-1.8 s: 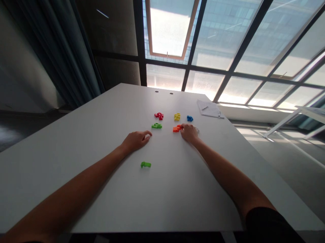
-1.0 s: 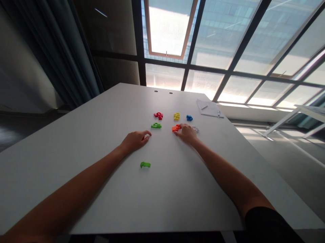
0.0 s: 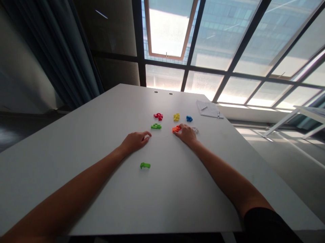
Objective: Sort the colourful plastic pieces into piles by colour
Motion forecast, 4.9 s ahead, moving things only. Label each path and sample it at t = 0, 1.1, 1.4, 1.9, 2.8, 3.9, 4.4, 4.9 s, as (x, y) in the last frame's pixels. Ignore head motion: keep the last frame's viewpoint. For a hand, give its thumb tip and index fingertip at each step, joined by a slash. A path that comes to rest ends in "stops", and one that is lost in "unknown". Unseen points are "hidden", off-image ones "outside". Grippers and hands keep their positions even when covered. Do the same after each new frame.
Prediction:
green plastic bolt: (145, 165) (145, 165) (145, 165) (152, 153) (161, 137) (159, 137) (161, 133) (161, 129)
left hand: (148, 138)/(150, 136) (148, 138)/(150, 136) (148, 137)/(150, 136) (148, 138)/(150, 136) (153, 141)/(158, 137) (155, 139)/(157, 138) (158, 139)/(162, 135) (161, 136)/(162, 133)
right hand: (175, 132)/(179, 128) (175, 132)/(177, 128) (173, 133)/(174, 130) (155, 155)/(152, 155) (166, 144)/(162, 140) (166, 145)/(160, 140) (167, 145)/(161, 144) (167, 145)/(161, 144)

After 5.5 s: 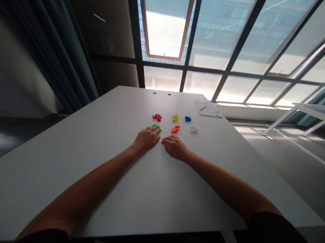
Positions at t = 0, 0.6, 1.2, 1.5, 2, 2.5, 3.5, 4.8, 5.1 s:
left hand: (159, 137)/(159, 134) (159, 137)/(158, 133) (159, 149)/(163, 148) (160, 155)/(164, 152) (164, 165)/(166, 145) stops
right hand: (166, 146)/(161, 145) (166, 146)/(161, 145) (175, 147)/(170, 146) (182, 152)/(173, 152) (169, 166)/(168, 147) stops

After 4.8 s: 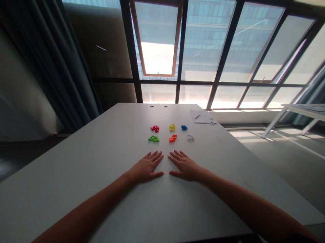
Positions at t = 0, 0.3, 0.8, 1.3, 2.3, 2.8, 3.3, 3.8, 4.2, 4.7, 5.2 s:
bunch of colourful plastic pieces: (169, 134) (169, 134) (169, 134) (169, 134) (169, 132) (168, 136) (149, 141) (141, 139) (140, 137) (128, 139) (127, 140)
left hand: (163, 174)/(165, 156) (163, 174)/(165, 156) (155, 156)/(158, 152) (156, 144)/(150, 130) (168, 140)/(166, 126) (169, 142)/(168, 130) (150, 142)/(149, 134) (170, 153)/(171, 140) (159, 141)/(155, 134) (145, 136)/(142, 133) (144, 135)/(141, 131)
right hand: (168, 174)/(167, 156) (168, 174)/(167, 157) (177, 157)/(173, 151) (184, 135)/(189, 127) (170, 130)/(172, 125) (165, 134)/(167, 130) (151, 127)/(149, 132) (180, 135)/(177, 137) (177, 139)/(175, 140) (176, 141)/(175, 141) (176, 142)/(174, 143)

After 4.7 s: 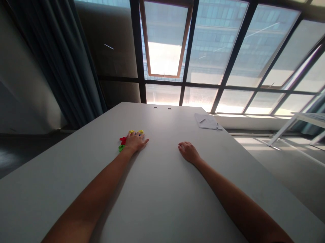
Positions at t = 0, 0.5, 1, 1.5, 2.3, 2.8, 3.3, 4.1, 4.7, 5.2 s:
bunch of colourful plastic pieces: (130, 142) (129, 142) (127, 142) (127, 142) (127, 142) (127, 142) (131, 143) (143, 149) (169, 171) (169, 169)
left hand: (148, 139)/(144, 135) (147, 138)/(143, 133) (159, 153)/(158, 144) (165, 166)/(166, 153) (166, 174)/(166, 155) (166, 173)/(166, 155) (142, 140)/(139, 131) (150, 148)/(149, 142) (179, 163)/(182, 155) (142, 132)/(135, 126)
right hand: (179, 146)/(178, 146) (179, 147)/(178, 148) (180, 155)/(179, 154) (177, 165)/(176, 149) unknown

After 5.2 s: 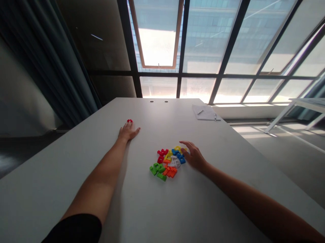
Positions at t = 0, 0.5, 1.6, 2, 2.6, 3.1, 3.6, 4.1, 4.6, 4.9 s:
yellow plastic nut: (178, 148) (178, 148) (181, 145) (187, 141) (182, 124) stops
yellow plastic piece: hidden hidden (183, 152) (183, 152) (183, 152) (183, 151) (182, 145) (186, 126) stops
left hand: (138, 127)/(131, 121) (138, 123)/(134, 121) (155, 152)/(160, 151) (157, 154)/(161, 153) stops
right hand: (181, 148)/(178, 143) (180, 149)/(177, 144) (185, 148)/(178, 142) (191, 142)/(186, 141) (184, 133)/(180, 124) (185, 150)/(184, 150) (185, 142)/(182, 144) (187, 130)/(184, 127) (184, 127)/(183, 124) (187, 127)/(186, 123)

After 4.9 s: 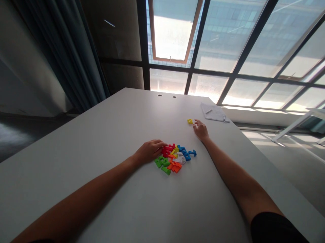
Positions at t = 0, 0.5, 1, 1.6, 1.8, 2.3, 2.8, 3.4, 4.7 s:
blue plastic bolt: (193, 153) (192, 152) (198, 137) (202, 123) stops
blue plastic piece: (183, 150) (183, 150) (183, 150) (183, 150) (183, 150) (183, 150) (202, 132) (201, 126) (203, 125)
blue plastic nut: (179, 146) (179, 146) (179, 146) (179, 146) (179, 146) (179, 146) (179, 146) (179, 146) (194, 138)
left hand: (162, 148)/(168, 147) (155, 143)/(159, 139) (152, 142)/(156, 139) stops
right hand: (193, 125)/(192, 121) (192, 153)/(189, 153) (197, 139)/(195, 134) (201, 126)/(204, 123) (200, 130)/(200, 130) (187, 149)/(182, 151) (202, 135)/(202, 132) (203, 127)/(204, 125) (194, 139)/(192, 138)

